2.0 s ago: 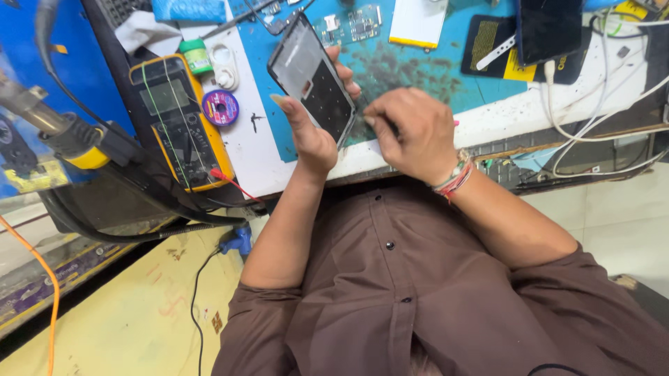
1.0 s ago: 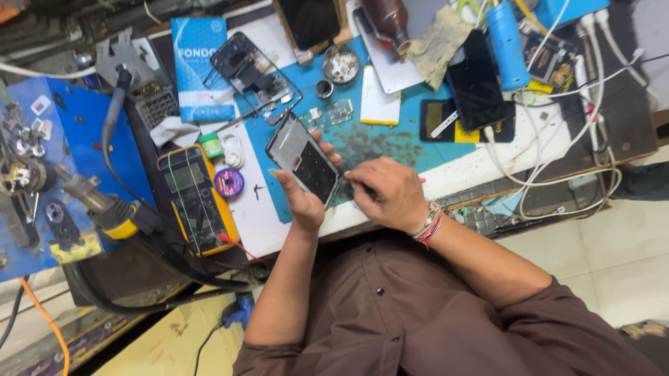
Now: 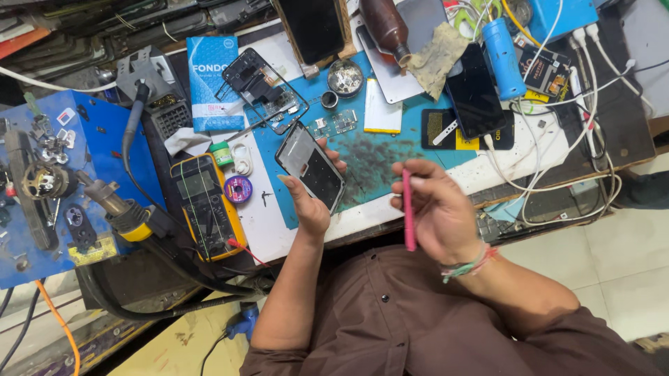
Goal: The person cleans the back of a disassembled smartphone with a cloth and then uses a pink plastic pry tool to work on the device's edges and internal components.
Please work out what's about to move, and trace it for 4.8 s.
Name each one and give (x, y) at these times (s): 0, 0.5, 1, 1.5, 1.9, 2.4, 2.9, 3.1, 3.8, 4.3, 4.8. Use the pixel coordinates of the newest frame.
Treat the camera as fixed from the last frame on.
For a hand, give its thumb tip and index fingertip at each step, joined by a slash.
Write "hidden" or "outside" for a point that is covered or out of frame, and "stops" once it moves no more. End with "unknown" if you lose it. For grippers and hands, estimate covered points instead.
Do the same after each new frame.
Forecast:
pink plastic pry tool: (408, 209) (381, 242) (395, 238) (408, 204) (396, 191) (395, 193) (394, 189) (388, 194) (393, 196) (395, 193) (394, 201)
left hand: (281, 179)/(321, 140) (280, 178)/(321, 140) (274, 178)/(313, 142) (282, 174)/(320, 144) (283, 179)/(321, 147) (291, 188)/(322, 152) (297, 202)/(319, 155) (290, 194)/(315, 154) (290, 190)/(317, 154) (301, 199)/(321, 156) (300, 201)/(322, 157)
right hand: (420, 183)/(412, 170) (387, 221)/(360, 194) (381, 221)/(363, 199) (376, 196)/(370, 186) (363, 192)/(361, 185) (364, 192)/(361, 187) (359, 185)/(360, 180) (357, 188)/(358, 181) (360, 192)/(356, 186) (362, 193)/(357, 187) (360, 200)/(356, 196)

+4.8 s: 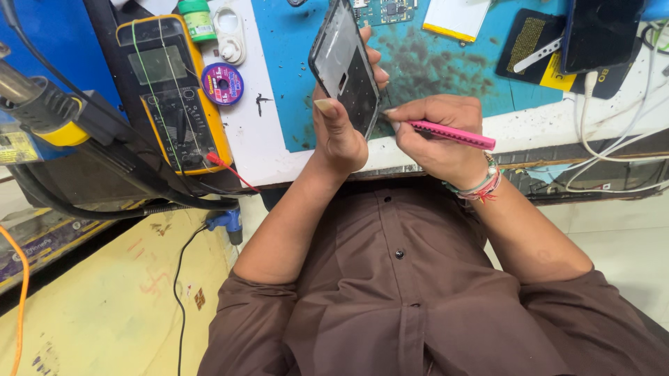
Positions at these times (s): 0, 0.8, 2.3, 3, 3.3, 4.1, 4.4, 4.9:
disassembled smartphone frame: (346, 68) (347, 65) (342, 70) (342, 75) (347, 78) stops
pink plastic pry tool: (448, 133) (446, 148) (446, 136) (448, 128) (458, 109) (423, 172) (437, 164) (438, 161)
left hand: (323, 113)/(360, 41) (323, 116)/(359, 37) (313, 102)/(354, 36) (314, 99)/(367, 59) (324, 110)/(366, 60) (322, 116)/(365, 60) (327, 119)/(368, 60) (324, 120)/(359, 43)
right hand: (400, 120)/(396, 112) (398, 139)/(392, 130) (402, 111)/(398, 103) (403, 104)/(401, 99) (405, 102)/(403, 99) (384, 157)/(382, 149) (394, 142)/(391, 135) (394, 143)/(391, 135)

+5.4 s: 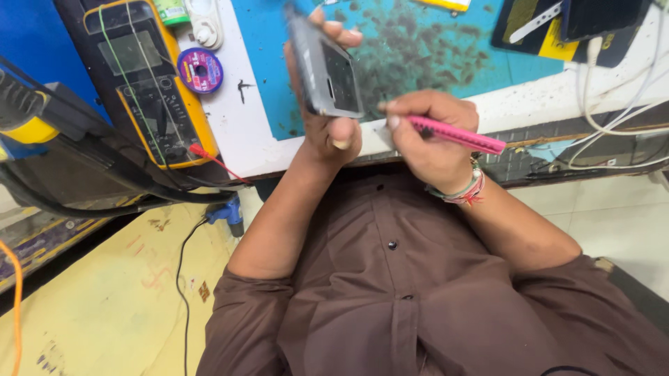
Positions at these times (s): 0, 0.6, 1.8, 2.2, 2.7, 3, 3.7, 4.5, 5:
disassembled smartphone frame: (328, 71) (331, 117) (334, 118) (334, 119) (332, 120) (333, 120) (334, 119) stops
pink plastic pry tool: (454, 134) (458, 90) (458, 100) (456, 103) (456, 101) (458, 93) (449, 95) (459, 98) (460, 100)
left hand: (349, 142)/(320, 28) (385, 125)/(327, 64) (387, 128)/(334, 70) (387, 130)/(333, 71) (387, 130)/(333, 73) (388, 132)/(333, 74) (389, 132)/(337, 74) stops
right hand: (392, 114)/(390, 108) (401, 83)/(403, 76) (403, 89)/(402, 83) (399, 88)/(400, 85) (399, 87)/(397, 80) (397, 81)/(399, 78) (396, 81)/(396, 75) (402, 83)/(401, 79) (402, 84)/(399, 77)

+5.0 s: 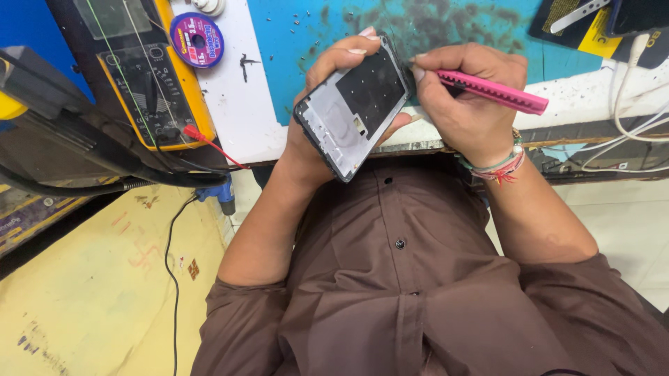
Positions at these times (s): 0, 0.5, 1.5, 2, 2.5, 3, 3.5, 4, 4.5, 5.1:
disassembled smartphone frame: (351, 109) (350, 109) (345, 107) (345, 101) (345, 74) (379, 93) (376, 95) (378, 100) (380, 103) (369, 106)
pink plastic pry tool: (487, 90) (483, 85) (479, 67) (479, 65) (545, 27) (453, 60) (461, 49) (453, 52) (459, 52) (461, 52)
left hand: (407, 125)/(359, 57) (407, 126)/(359, 59) (403, 122)/(352, 55) (399, 117)/(347, 40) (358, 76)/(363, 53) (389, 92)/(391, 104) (387, 92)/(398, 81) (384, 93)/(398, 76) (381, 94)/(396, 76) (372, 101)/(385, 80)
right hand: (424, 68)/(421, 60) (420, 63)/(421, 60) (409, 48)/(414, 45) (413, 51)/(415, 48) (485, 32)/(459, 32) (415, 72)/(404, 82) (422, 67)/(404, 76) (418, 76)/(407, 88) (431, 82)/(416, 98) (422, 78)/(410, 100)

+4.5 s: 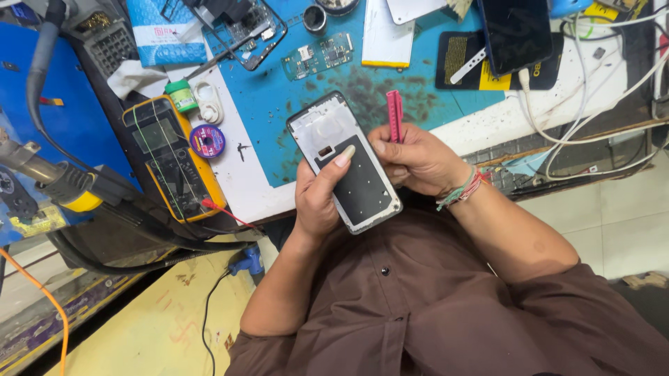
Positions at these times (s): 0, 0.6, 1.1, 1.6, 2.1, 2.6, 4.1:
disassembled smartphone frame: (344, 162) (338, 165) (338, 163) (342, 159) (334, 153) (334, 149) (338, 147)
pink plastic pry tool: (395, 118) (397, 118) (392, 117) (394, 113) (393, 149) (388, 138) (384, 160)
left hand: (343, 156)/(353, 142) (338, 162)/(347, 146) (343, 158)/(352, 146) (342, 159)/(346, 141) (331, 158)/(329, 134) (333, 154)/(328, 129) (332, 183)/(328, 113)
right hand: (380, 141)/(374, 154) (374, 139)/(370, 156) (373, 135)/(372, 155) (375, 135)/(365, 146) (366, 150)/(358, 138) (364, 143)/(358, 134) (362, 198)/(361, 133)

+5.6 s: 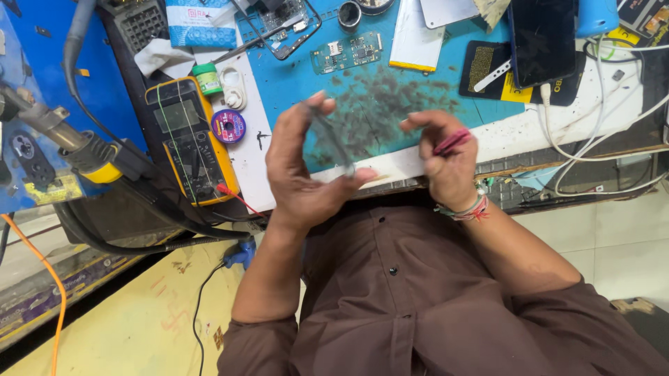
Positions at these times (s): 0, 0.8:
disassembled smartphone frame: (332, 139) (378, 130)
pink plastic pry tool: (451, 143) (433, 128)
left hand: (373, 177)/(324, 97) (375, 164)/(334, 111)
right hand: (429, 163)/(417, 116) (410, 139)/(421, 97)

